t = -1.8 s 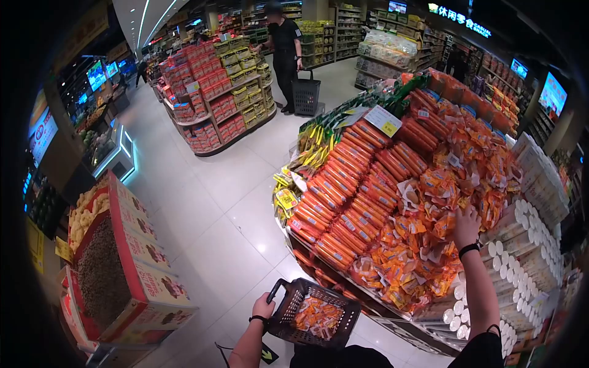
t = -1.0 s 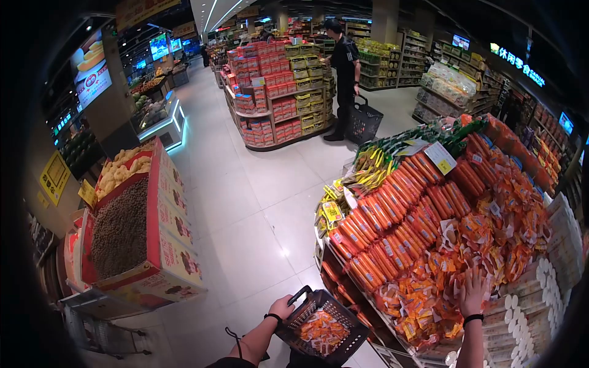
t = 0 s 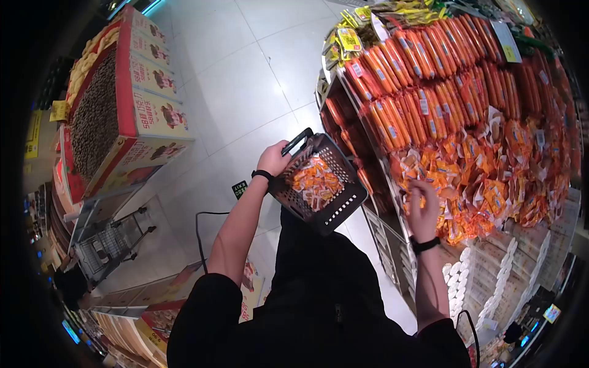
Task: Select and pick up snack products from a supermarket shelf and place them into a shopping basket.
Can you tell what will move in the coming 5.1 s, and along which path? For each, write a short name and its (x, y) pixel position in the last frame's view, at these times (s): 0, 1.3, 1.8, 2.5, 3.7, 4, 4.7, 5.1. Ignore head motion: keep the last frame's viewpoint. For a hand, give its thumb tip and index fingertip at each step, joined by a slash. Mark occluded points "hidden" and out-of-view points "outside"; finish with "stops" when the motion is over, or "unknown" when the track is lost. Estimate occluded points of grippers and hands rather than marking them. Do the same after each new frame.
black wheeled shopping basket: (318, 182) (321, 144) (324, 160) (329, 195) (336, 198) (337, 197) (337, 196) (336, 192)
bunch of orange snack packets: (315, 178) (329, 187) (325, 181) (536, 181) (523, 165) (522, 160) (521, 151) (519, 148)
right hand: (415, 192)/(416, 185) (309, 179)/(311, 179) (328, 189)/(332, 190) (550, 210)/(545, 211) (515, 207)/(528, 199) unknown

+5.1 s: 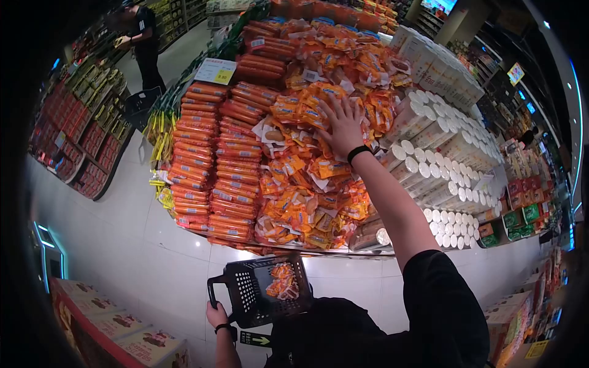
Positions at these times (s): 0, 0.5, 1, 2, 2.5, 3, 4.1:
black wheeled shopping basket: (267, 289) (260, 289) (254, 292) (265, 296) (271, 292) (252, 303) (344, 307)
bunch of orange snack packets: (309, 107) (304, 94) (299, 102) stops
left hand: (217, 303)/(216, 305) (216, 303)/(215, 305) (215, 304)/(213, 306) (221, 306)/(216, 307) (225, 313)/(210, 307) (225, 305)/(212, 298) (329, 317)/(315, 297)
right hand: (321, 128)/(322, 101) (310, 79)/(312, 79) (302, 118)/(301, 92) (359, 185)/(356, 168) (350, 230)/(347, 224) (293, 329)/(290, 325) (315, 327)/(320, 323)

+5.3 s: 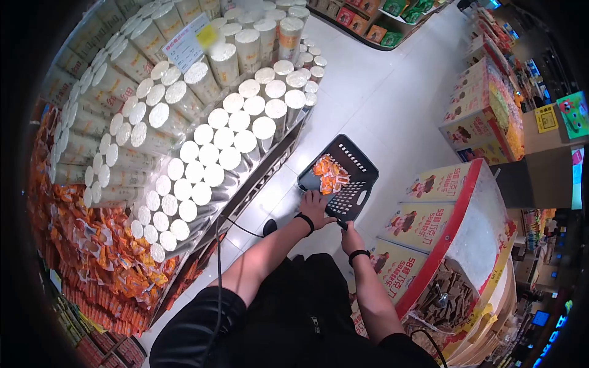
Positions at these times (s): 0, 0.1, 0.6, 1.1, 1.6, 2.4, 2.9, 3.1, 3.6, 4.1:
black wheeled shopping basket: (338, 178) (342, 166) (368, 130) (363, 116) (349, 131) (349, 136) (351, 145) (345, 156) (320, 168) (331, 162)
left hand: (335, 221)/(323, 199) (337, 206)/(325, 185) (359, 167)/(337, 151) (365, 154)/(344, 145) (340, 163)/(331, 157) (331, 187)/(316, 172) (273, 254)/(264, 251) (223, 256)/(214, 255) (211, 257)/(213, 258) (281, 210)/(281, 200)
right hand: (342, 230)/(347, 225) (347, 217)/(352, 212) (374, 176)/(374, 170) (378, 161)/(377, 154) (354, 182)/(355, 177) (354, 166)/(358, 165) (343, 163)/(346, 165) (347, 176)/(347, 175) (325, 197)/(331, 193) (332, 194)/(338, 191)

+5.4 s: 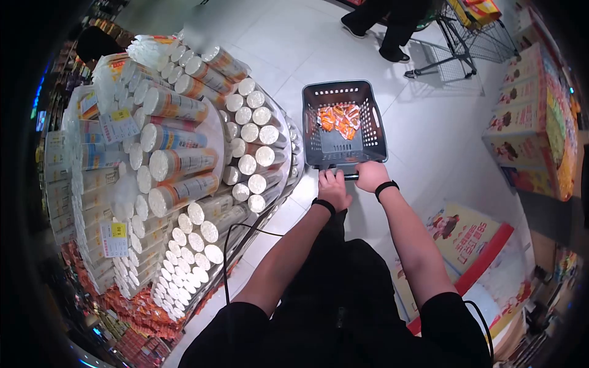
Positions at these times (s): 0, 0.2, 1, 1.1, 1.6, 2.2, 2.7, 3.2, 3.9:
black wheeled shopping basket: (343, 125) (335, 96) (295, 17) (282, 15) (253, 21) (239, 6) (259, 17) stops
left hand: (347, 195)/(337, 171) (350, 162)/(338, 138) (321, 47)/(305, 36) (313, 36)/(298, 27) (288, 15)/(282, 14) (265, 16)/(263, 21) (269, 12)/(268, 17) stops
right hand: (360, 179)/(361, 176) (362, 138)/(361, 138) (323, 31)/(322, 31) (314, 22)/(313, 23) (281, 1)/outside outside outside outside outside

